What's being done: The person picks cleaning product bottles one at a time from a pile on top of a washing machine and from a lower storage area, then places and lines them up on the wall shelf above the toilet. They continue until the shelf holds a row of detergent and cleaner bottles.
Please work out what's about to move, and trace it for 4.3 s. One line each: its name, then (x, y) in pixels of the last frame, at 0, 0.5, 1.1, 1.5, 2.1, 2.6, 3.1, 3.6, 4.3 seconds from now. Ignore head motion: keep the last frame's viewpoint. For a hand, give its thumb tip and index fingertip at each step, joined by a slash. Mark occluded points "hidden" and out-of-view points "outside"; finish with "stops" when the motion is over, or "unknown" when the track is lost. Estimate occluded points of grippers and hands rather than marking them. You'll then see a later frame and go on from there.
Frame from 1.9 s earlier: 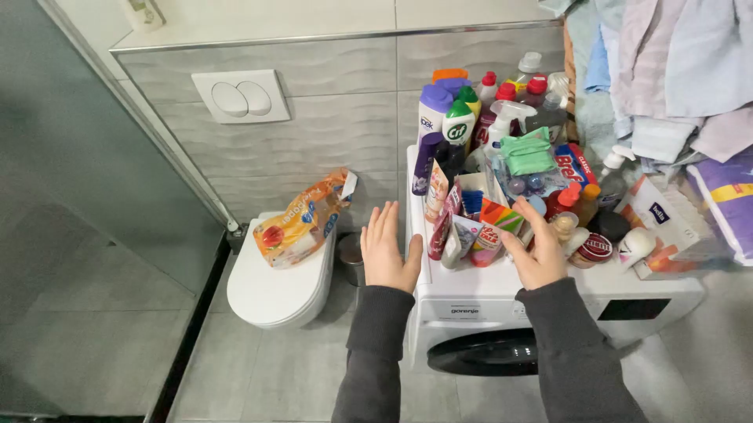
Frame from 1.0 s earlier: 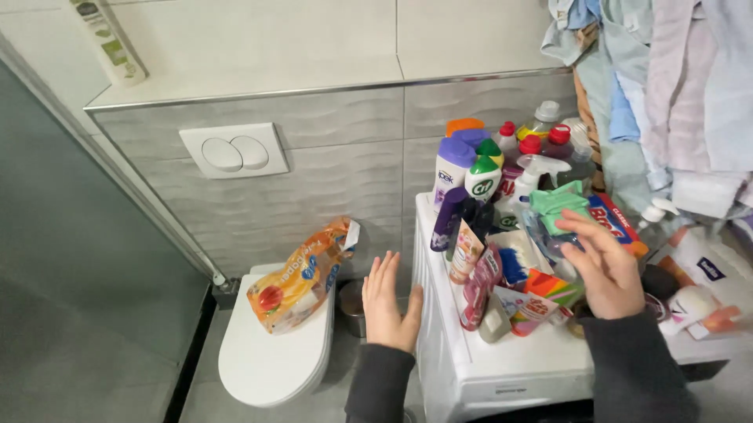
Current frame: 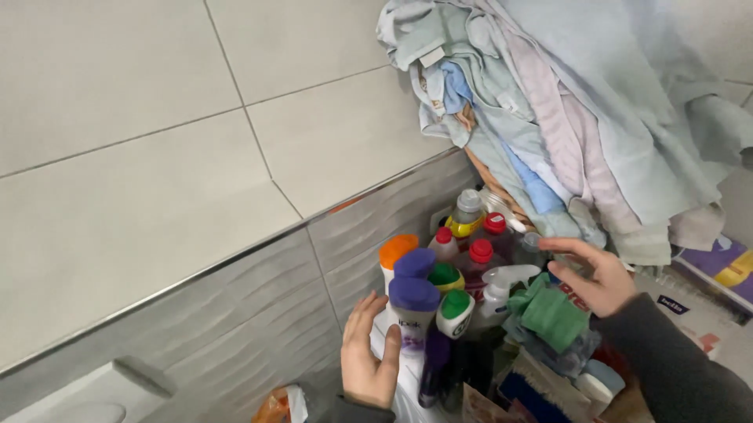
orange Lenor bottle with grey cap: (464, 223) (464, 223) (467, 231) (464, 230) (437, 163) (298, 262) (76, 395) outside outside
left hand: (393, 326)/(386, 300) (384, 275)/(382, 253) (385, 269)/(387, 252) (383, 271)/(388, 262) (366, 267)/(372, 255) (345, 319)/(283, 286) (176, 417)/(87, 419) outside outside
right hand: (552, 266)/(539, 245) (539, 251)/(531, 237) (463, 223)/(479, 203) (463, 216)/(480, 208) (443, 125)/(465, 98) (278, 204)/(284, 165) outside outside outside

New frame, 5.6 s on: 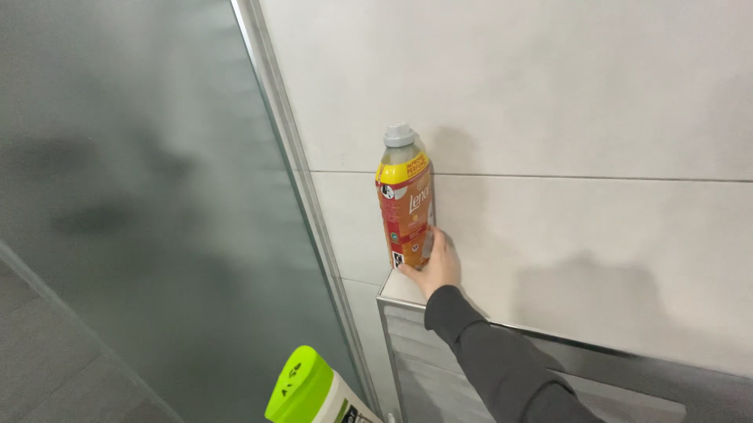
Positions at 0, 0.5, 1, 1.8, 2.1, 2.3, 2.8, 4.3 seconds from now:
right hand: (399, 269)/(432, 226) (482, 320)/(514, 273) outside unknown

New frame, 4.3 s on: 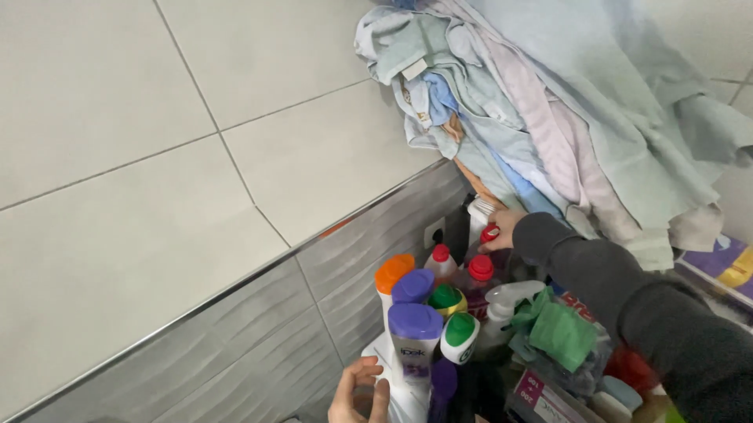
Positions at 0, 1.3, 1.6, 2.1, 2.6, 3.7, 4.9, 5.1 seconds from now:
purple Ajax bottle with sticker on red cap: (485, 249) (428, 171) (327, 209) outside outside outside outside outside
left hand: (381, 381)/(375, 362) (288, 420)/(283, 404) outside outside outside outside outside outside
right hand: (478, 250)/(489, 221) (412, 113)/(440, 95) (311, 131)/(339, 129) (16, 378)/(60, 363) outside outside outside outside

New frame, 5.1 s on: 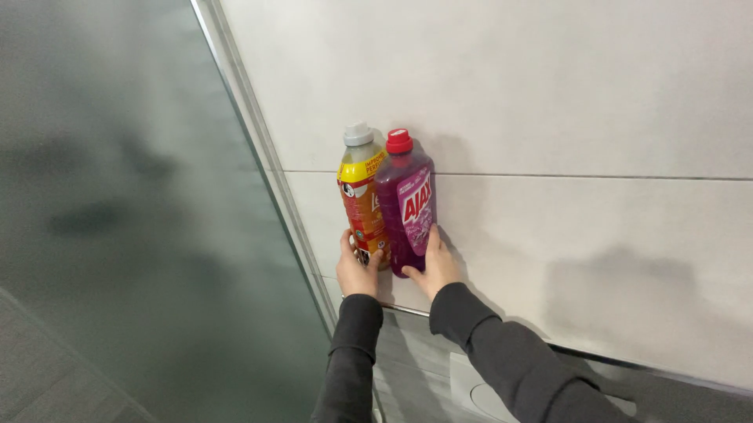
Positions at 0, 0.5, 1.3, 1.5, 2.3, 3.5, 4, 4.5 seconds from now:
left hand: (380, 253)/(350, 230) (379, 275)/(346, 247) outside outside outside outside outside outside
right hand: (402, 269)/(433, 225) (418, 273)/(449, 226) outside outside unknown

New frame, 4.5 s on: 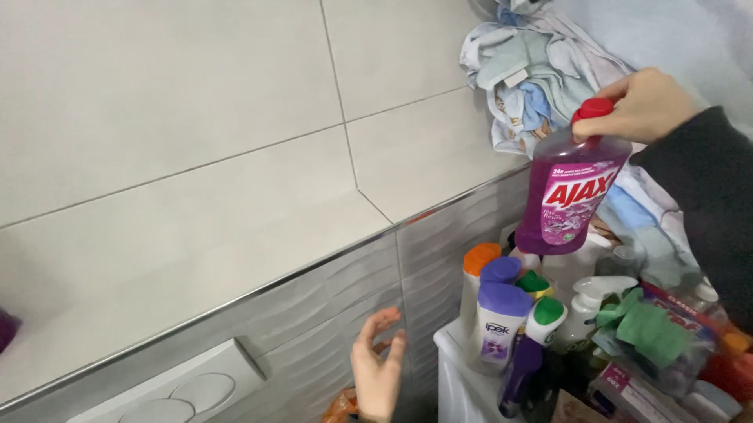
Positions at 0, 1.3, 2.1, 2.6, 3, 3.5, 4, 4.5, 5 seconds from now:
purple Ajax bottle with sticker on red cap: (6, 329) (6, 329) (6, 329) (6, 329) (6, 329) (6, 329) (6, 329) outside outside
purple Ajax bottle with plain red cap: (572, 184) (128, 404) outside outside outside outside outside outside outside
left hand: (401, 334)/(399, 314) (228, 422)/(190, 398) (74, 332)/(29, 338) (67, 334)/(28, 330) outside outside outside outside outside
right hand: (581, 131)/(599, 114) (133, 356)/(119, 330) (138, 333)/(121, 301) (81, 361)/(86, 300) (19, 361)/(63, 284) (12, 339)/(50, 270) (16, 341)/(41, 268) (16, 342)/(48, 270) outside/(20, 283)

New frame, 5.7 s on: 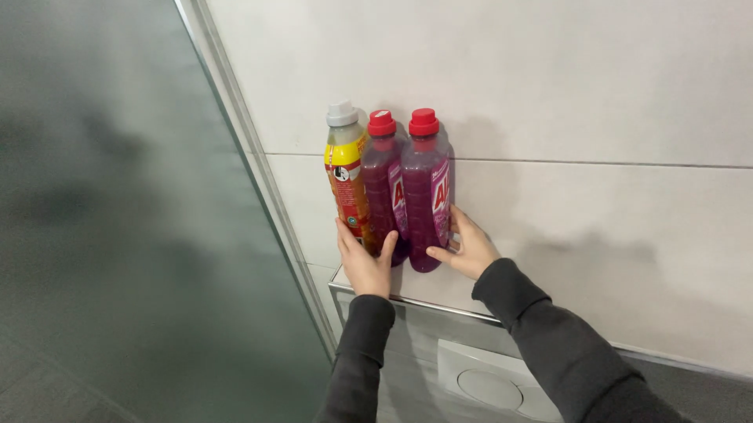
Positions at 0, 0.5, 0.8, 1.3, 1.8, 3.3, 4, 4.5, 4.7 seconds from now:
purple Ajax bottle with plain red cap: (427, 194) (426, 193) (429, 215) stops
left hand: (395, 232)/(335, 219) (388, 242)/(326, 224) (401, 313)/(349, 284) outside/(505, 397) outside outside outside outside outside
right hand: (419, 253)/(443, 202) (425, 254)/(449, 205) (487, 330)/(518, 271) outside outside unknown

